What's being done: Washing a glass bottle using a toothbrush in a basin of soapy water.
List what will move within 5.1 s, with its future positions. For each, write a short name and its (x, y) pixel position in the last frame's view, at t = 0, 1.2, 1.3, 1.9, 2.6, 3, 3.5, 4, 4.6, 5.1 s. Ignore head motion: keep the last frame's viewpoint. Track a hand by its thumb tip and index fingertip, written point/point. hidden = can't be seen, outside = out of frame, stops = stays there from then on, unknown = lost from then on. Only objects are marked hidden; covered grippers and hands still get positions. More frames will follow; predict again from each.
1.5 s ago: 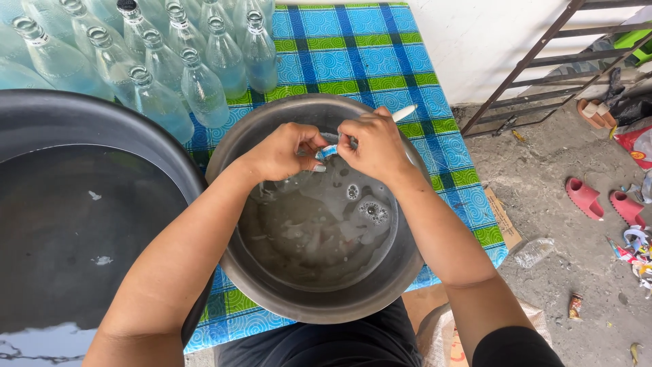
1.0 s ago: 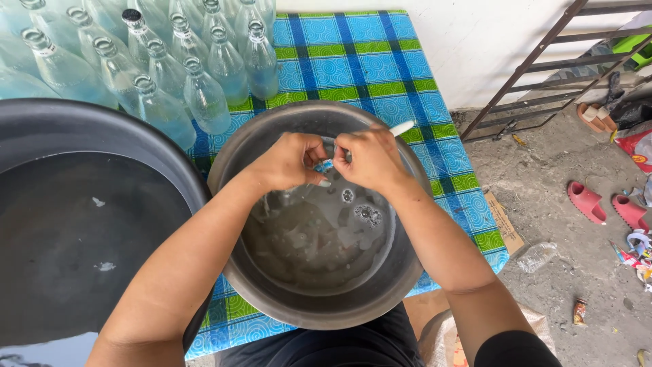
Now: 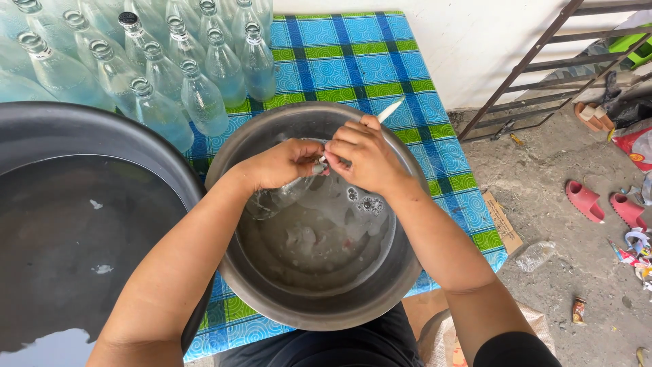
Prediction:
clear glass bottle: (283, 190) (287, 197) (287, 199) (287, 192) (292, 199) (298, 191) (294, 194) (295, 187) (293, 189) (287, 194)
white and green toothbrush: (363, 133) (364, 155) (363, 157) (352, 134) (351, 127) (350, 130) (350, 126) (347, 138) (363, 121) (314, 167)
left hand: (322, 168)/(333, 166) (324, 184)/(327, 171) (324, 186)/(327, 172) (319, 165)/(318, 153) (323, 171)/(324, 158) (326, 170)/(324, 152) (324, 166)/(326, 150) (311, 155)/(309, 139) (320, 168)/(324, 136) (322, 171)/(331, 139)
right hand: (327, 149)/(333, 155) (332, 150)/(333, 149) (333, 154)/(333, 150) (347, 134)/(347, 134) (348, 125)/(351, 115) (350, 116)/(359, 107) (344, 123)/(351, 120) (342, 145)/(341, 138) (356, 117)/(363, 114) (340, 129)/(345, 123)

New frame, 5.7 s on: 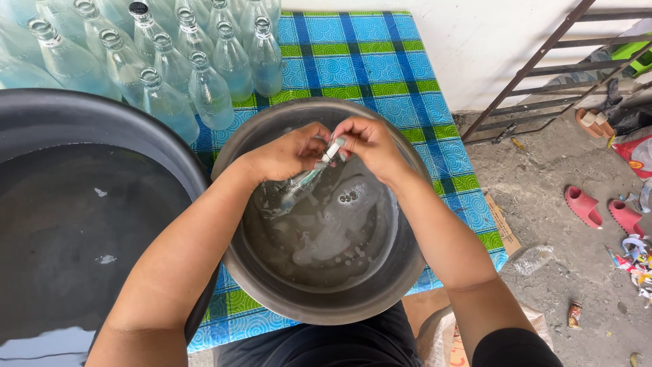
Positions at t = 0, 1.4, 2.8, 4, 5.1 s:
clear glass bottle: (290, 188) (294, 192) (288, 174) (296, 193) (297, 188)
white and green toothbrush: (314, 172) (328, 147) (343, 179) (336, 160) (351, 202)
left hand: (324, 168)/(335, 144) (321, 165)/(325, 133) (288, 129)/(281, 126) (304, 142)/(296, 146) (296, 137)/(286, 145)
right hand: (335, 137)/(335, 134) (354, 118)/(363, 110) (344, 182)/(334, 179) (334, 162)/(331, 169) (354, 200)/(356, 201)

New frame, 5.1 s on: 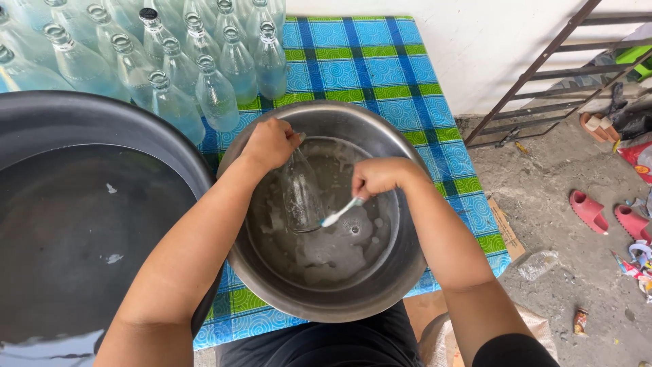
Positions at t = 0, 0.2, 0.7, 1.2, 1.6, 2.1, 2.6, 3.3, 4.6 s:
clear glass bottle: (301, 189) (300, 192) (306, 192) (313, 181) (307, 181) (306, 172) (318, 160) (303, 178) (309, 180)
white and green toothbrush: (354, 203) (359, 208) (343, 193) (346, 200) (345, 199) (359, 193) (343, 154) (339, 187) (339, 167)
left hand: (299, 139)/(290, 147) (293, 139)/(290, 150) (302, 139)/(293, 151) (302, 143)/(299, 144) (296, 137)/(302, 135) (294, 129)/(293, 130) (300, 126)/(295, 124) (304, 136)/(306, 137) (298, 135)/(288, 140)
right hand: (357, 200)/(359, 202) (365, 206)/(362, 204) (349, 194)/(345, 197) (346, 204)/(347, 204) (348, 201)/(346, 204) (363, 195)/(363, 194) (344, 157)/(342, 160) (340, 187)/(338, 190) (342, 169)/(339, 175)

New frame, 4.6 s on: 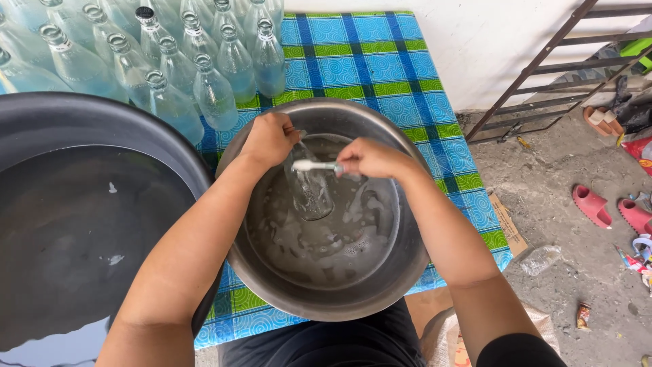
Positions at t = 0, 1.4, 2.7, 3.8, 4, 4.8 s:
clear glass bottle: (309, 179) (282, 197) (313, 154) (292, 183) (297, 180) (298, 183)
white and green toothbrush: (338, 166) (324, 148) (350, 138) (338, 158) (346, 152) (338, 155)
left hand: (297, 135)/(287, 140) (316, 194)/(290, 153) (321, 171)/(316, 127) (315, 184)/(297, 152) (317, 180)/(305, 145) (319, 181)/(307, 146)
right hand: (341, 168)/(339, 174) (324, 153)/(324, 160) (350, 139)/(352, 151) (338, 158)/(336, 172) (343, 154)/(345, 169) (338, 159)/(339, 174)

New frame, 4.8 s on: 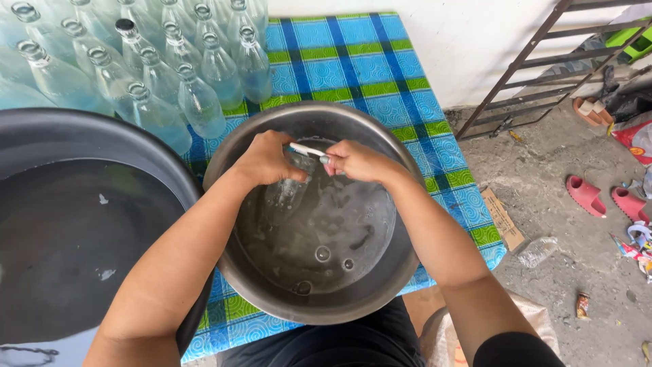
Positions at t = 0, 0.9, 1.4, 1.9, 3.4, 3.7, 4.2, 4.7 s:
clear glass bottle: (286, 186) (294, 140) (302, 147) (292, 137) (296, 191) (296, 193) (305, 196) (301, 172)
white and green toothbrush: (326, 156) (332, 137) (343, 157) (349, 153) (346, 158) (345, 159) (348, 154) (347, 149)
left hand: (308, 182)/(295, 148) (311, 150)/(295, 107) (310, 165)/(309, 117) (297, 130)/(280, 93) (313, 159)/(284, 152) (313, 160)/(285, 147) (326, 167)/(276, 162) (309, 136)/(300, 149)
right hand: (326, 160)/(328, 175) (330, 131)/(335, 157) (337, 159)/(344, 174) (360, 156)/(351, 155) (354, 164)/(346, 161) (354, 165)/(347, 162) (358, 161)/(350, 157) (357, 154)/(349, 150)

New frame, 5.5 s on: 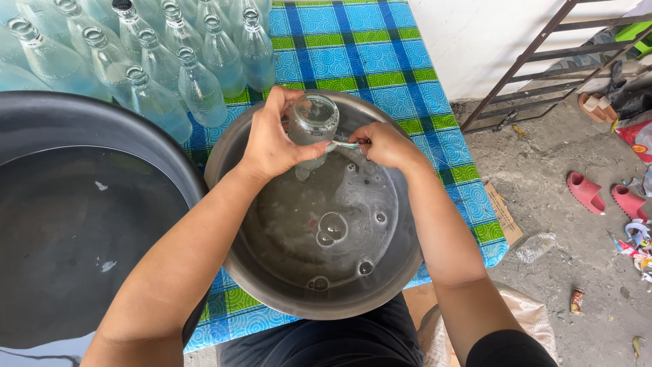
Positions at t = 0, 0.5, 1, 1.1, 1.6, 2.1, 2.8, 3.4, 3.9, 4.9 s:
clear glass bottle: (311, 133) (313, 130) (310, 131) (308, 133) (300, 135) (295, 143) (290, 140) (291, 145) (302, 142) (292, 139)
white and green toothbrush: (352, 144) (353, 146) (352, 150) (355, 165) (348, 123) (334, 154) (324, 162) (333, 125) (329, 135) (324, 147)
left hand: (327, 147)/(299, 97) (330, 150)/(300, 95) (327, 145)/(297, 92) (325, 140)/(290, 84) (313, 122)/(289, 82) (305, 100)/(289, 93) (308, 111)/(285, 100) (299, 99)/(279, 100) (300, 118)/(314, 92) (295, 93)/(294, 102)
right hand: (359, 150)/(353, 144) (358, 153)/(352, 147) (358, 156)/(352, 154) (359, 168)/(352, 167) (350, 131)/(348, 130) (332, 159)/(330, 157) (322, 166)/(318, 165) (322, 147)/(331, 127) (310, 158)/(325, 131) (325, 152)/(325, 158)

